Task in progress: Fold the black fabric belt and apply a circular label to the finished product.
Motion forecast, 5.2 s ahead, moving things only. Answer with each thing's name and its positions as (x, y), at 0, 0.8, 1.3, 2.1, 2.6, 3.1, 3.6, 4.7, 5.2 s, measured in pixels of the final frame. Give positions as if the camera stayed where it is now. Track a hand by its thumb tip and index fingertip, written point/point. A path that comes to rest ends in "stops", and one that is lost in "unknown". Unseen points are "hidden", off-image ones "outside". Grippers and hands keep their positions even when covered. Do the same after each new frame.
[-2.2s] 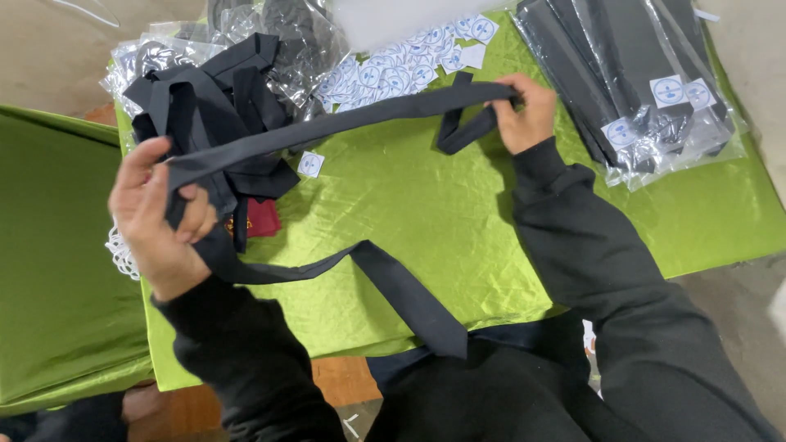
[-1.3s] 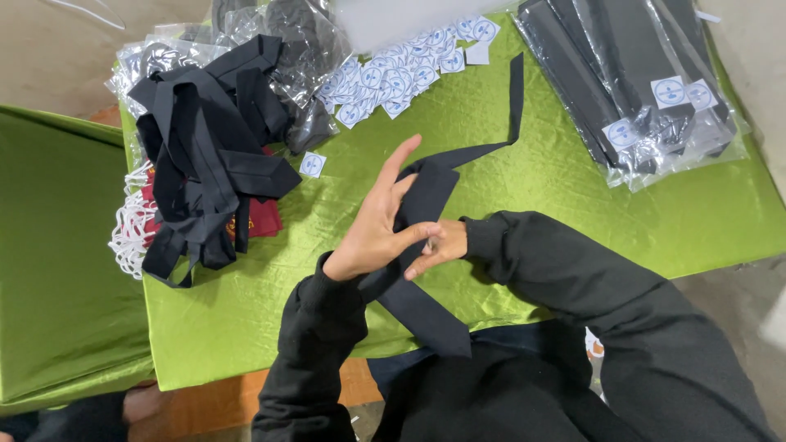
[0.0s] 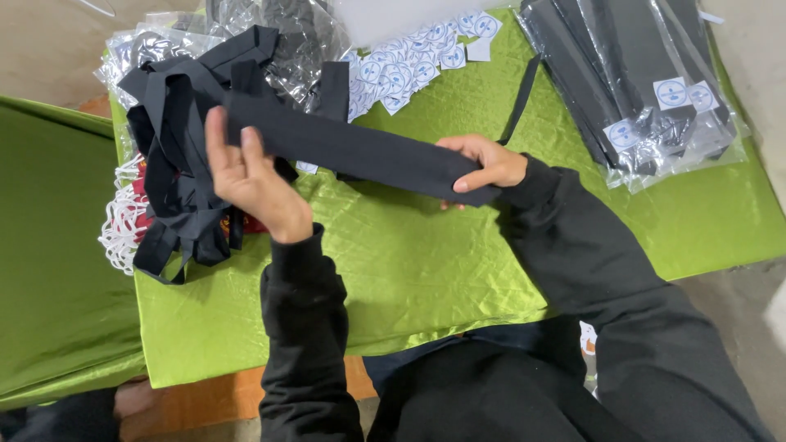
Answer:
black fabric necktie: (344, 147) (381, 165) (386, 173) (369, 192) (366, 217) (345, 212) (334, 213) (332, 221) (396, 187)
left hand: (250, 137)/(211, 119) (261, 228)/(251, 189) (278, 230)/(255, 262) (243, 259)/(232, 284) (230, 287)/(232, 316) (174, 310)/(190, 346) (164, 315)/(177, 353) (182, 317)/(199, 335) (235, 299)/(221, 299)
right hand: (450, 189)/(429, 172) (521, 62)/(524, 92) (536, 48)/(543, 82) (523, 54)/(537, 89) (497, 70)/(509, 97) (520, 91)/(497, 84) (506, 108)/(526, 108) (395, 136)/(410, 139) (534, 81)/(539, 61)

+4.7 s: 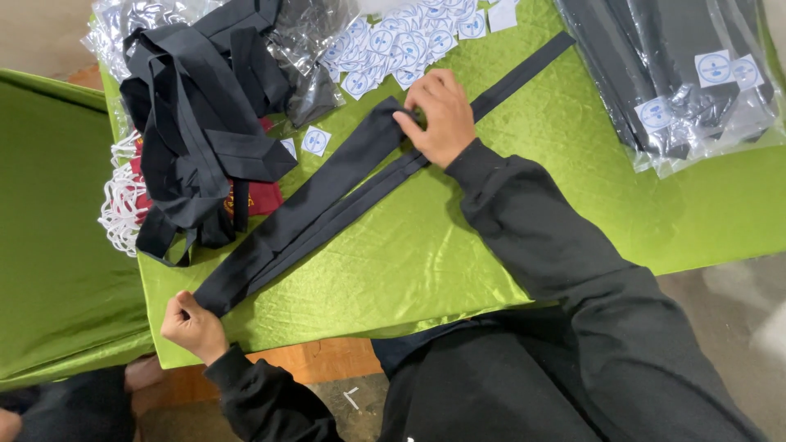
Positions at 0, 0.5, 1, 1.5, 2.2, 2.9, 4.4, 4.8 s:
black fabric necktie: (334, 196) (401, 162) (396, 162) (395, 171) (377, 178) (376, 181) (362, 189) (359, 191)
left hand: (182, 292)/(200, 310) (236, 275)/(221, 275) (251, 286)/(224, 262) (244, 309)/(199, 282) (228, 314)/(205, 305) (226, 307)/(206, 296) (347, 223)/(345, 206) (429, 163)/(417, 137)
right hand: (401, 106)/(418, 109) (554, 46)/(562, 23) (549, 44)/(557, 24) (545, 37)/(547, 29) (556, 35)/(548, 31) (519, 58)/(524, 40) (546, 71)/(513, 52) (539, 61)/(516, 53)

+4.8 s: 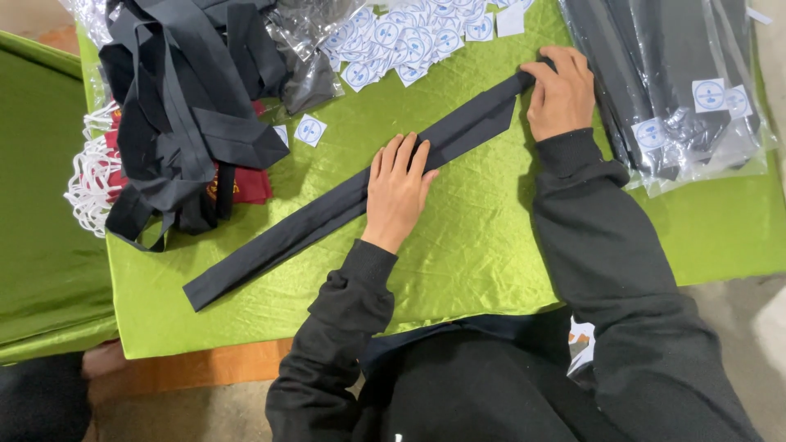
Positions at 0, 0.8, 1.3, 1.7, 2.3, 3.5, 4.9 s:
left hand: (433, 170)/(424, 144) (428, 172)/(427, 159) (432, 180)/(428, 148) (443, 178)/(430, 135) (366, 218)/(332, 184) (210, 291)/(202, 284) (274, 256)/(238, 228)
right hand: (549, 79)/(528, 68) (573, 67)/(565, 49) (420, 160)/(403, 134) (494, 91)/(490, 67) (444, 126)/(433, 96) (443, 128)/(431, 97) (435, 129)/(424, 97)

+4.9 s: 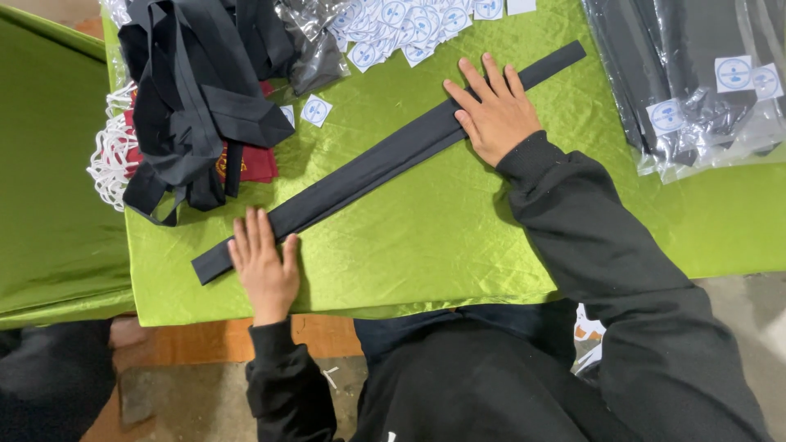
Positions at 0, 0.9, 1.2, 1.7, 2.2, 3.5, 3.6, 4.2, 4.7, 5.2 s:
left hand: (293, 236)/(259, 208) (439, 193)/(420, 146) (487, 163)/(476, 116) (492, 164)/(482, 121) (495, 170)/(486, 121) (458, 148)/(463, 123) (461, 150)/(465, 124) (454, 151)/(464, 124) (440, 159)/(462, 123) (451, 151)/(463, 127)
right hand: (457, 113)/(447, 80) (538, 67)/(554, 41) (544, 52)/(553, 28) (553, 56)/(575, 20) (502, 94)/(499, 59) (501, 103)/(496, 107) (500, 103)/(497, 101) (529, 80)/(532, 45) (512, 92)/(516, 57) (476, 128)/(476, 114)

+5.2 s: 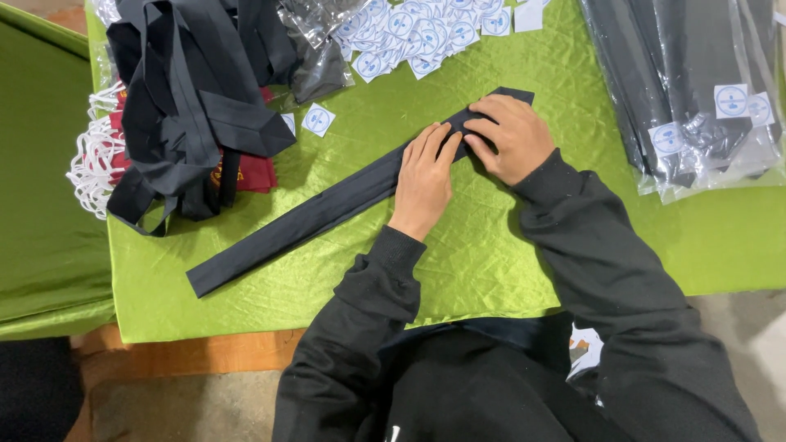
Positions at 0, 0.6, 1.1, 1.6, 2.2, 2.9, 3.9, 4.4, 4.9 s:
black fabric necktie: (360, 190) (362, 190) (362, 191) (362, 188) (361, 184) (359, 183) (414, 142) (398, 157) (428, 141)
left hand: (445, 159)/(458, 136) (440, 158)/(452, 139) (445, 155)/(454, 138) (452, 160)/(454, 132) (285, 245)/(249, 217) (192, 282)/(190, 282) (412, 160)/(401, 131) (432, 168)/(418, 115) (383, 185)/(387, 161)
right hand: (469, 137)/(469, 124) (479, 125)/(482, 121) (471, 131)/(466, 96) (468, 137)/(455, 105) (461, 143)/(453, 104) (461, 134)/(460, 92) (435, 179)/(435, 162) (446, 141)/(462, 132) (505, 96)/(508, 74)

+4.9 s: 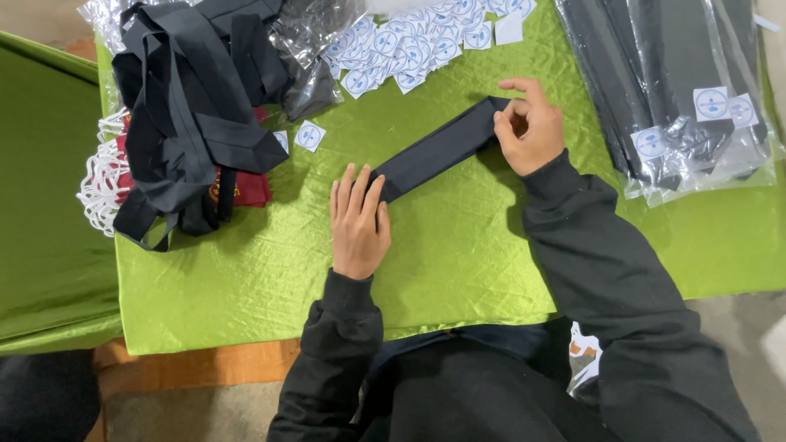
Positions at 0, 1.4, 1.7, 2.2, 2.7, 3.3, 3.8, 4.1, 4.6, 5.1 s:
black fabric necktie: (424, 158) (411, 167) (463, 152) (471, 175) (485, 161) (480, 177) (480, 203) (479, 217) (479, 224) (480, 203)
left hand: (381, 202)/(385, 179) (330, 208)/(331, 193) (408, 240)/(402, 204) (483, 141)/(483, 156) (500, 168)/(494, 179) (474, 166)/(475, 162) (481, 174)/(483, 170) (480, 169)/(477, 182) (478, 176)/(464, 192) (469, 158)/(463, 179)
right hand: (497, 113)/(499, 92) (481, 133)/(477, 122) (514, 89)/(510, 80) (465, 122)/(464, 107) (471, 118)/(470, 136) (490, 114)/(492, 140) (481, 129)/(493, 143) (484, 121)/(496, 142) (486, 113)/(494, 143) (489, 116)/(488, 127)

